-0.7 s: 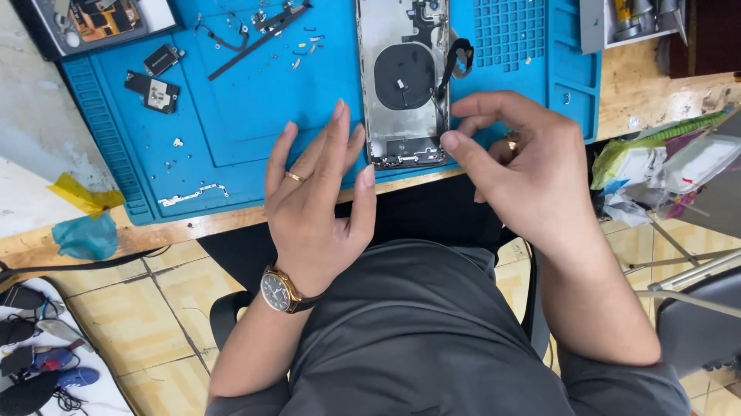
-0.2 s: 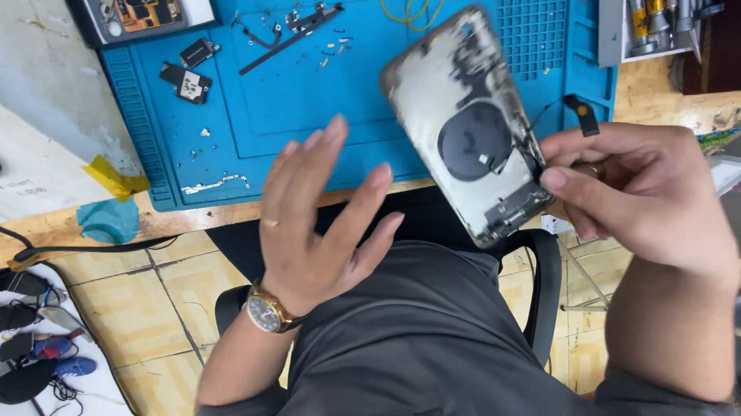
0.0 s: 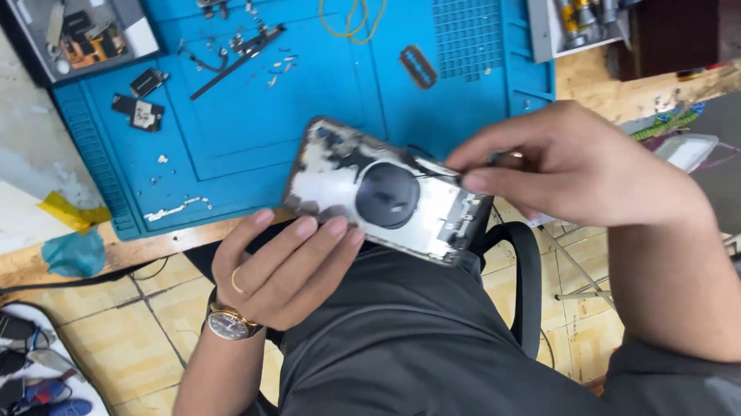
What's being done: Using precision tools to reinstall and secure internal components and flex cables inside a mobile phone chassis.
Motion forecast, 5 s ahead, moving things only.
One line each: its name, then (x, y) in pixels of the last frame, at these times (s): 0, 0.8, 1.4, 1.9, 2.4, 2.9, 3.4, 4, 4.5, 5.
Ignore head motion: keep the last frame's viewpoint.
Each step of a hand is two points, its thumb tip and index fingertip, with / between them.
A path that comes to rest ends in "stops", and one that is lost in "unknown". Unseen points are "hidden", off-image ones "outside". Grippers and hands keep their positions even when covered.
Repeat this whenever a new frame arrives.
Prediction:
open phone chassis with black coil and flex cable: (387, 192) (352, 182) (343, 187) (327, 187) (317, 182) (312, 172) (313, 173) (311, 173) (313, 172) (321, 171)
silver and yellow precision screwdriver: hidden hidden hidden hidden (529, 129) (453, 161) (443, 160) (423, 169) (437, 169) (478, 135)
left hand: (336, 230)/(359, 233) (344, 204)/(352, 201) (335, 204)/(340, 207) (323, 213)/(328, 206) (315, 210)/(322, 201) (312, 195)/(319, 189) (310, 194)/(318, 190) (310, 197)/(317, 192) (311, 196)/(318, 191) (318, 198)/(322, 194)
right hand: (476, 190)/(446, 166) outside outside unknown

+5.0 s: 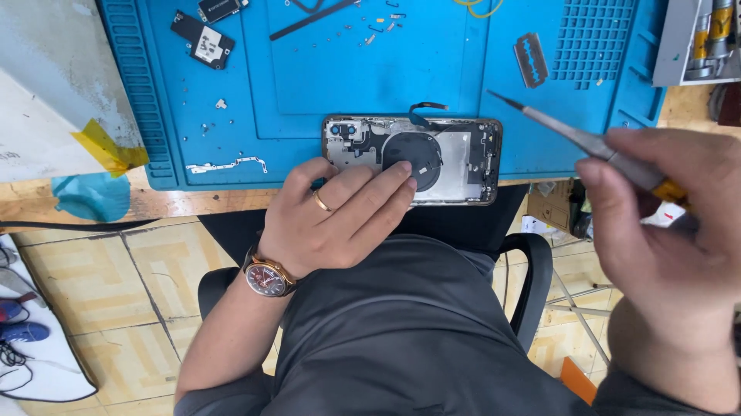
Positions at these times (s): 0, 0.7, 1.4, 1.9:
open phone chassis with black coil and flex cable: (412, 159) (396, 153) (396, 153) (409, 153)
silver and yellow precision screwdriver: (614, 159) (399, 47) (595, 130) (562, 178)
left hand: (405, 189)/(408, 185) (339, 161)/(263, 87) (397, 212)/(338, 113) (392, 147)/(400, 141)
right hand: (583, 169)/(617, 137) (379, 49)/(391, 34) (581, 158)/(601, 117) (556, 215)/(557, 172)

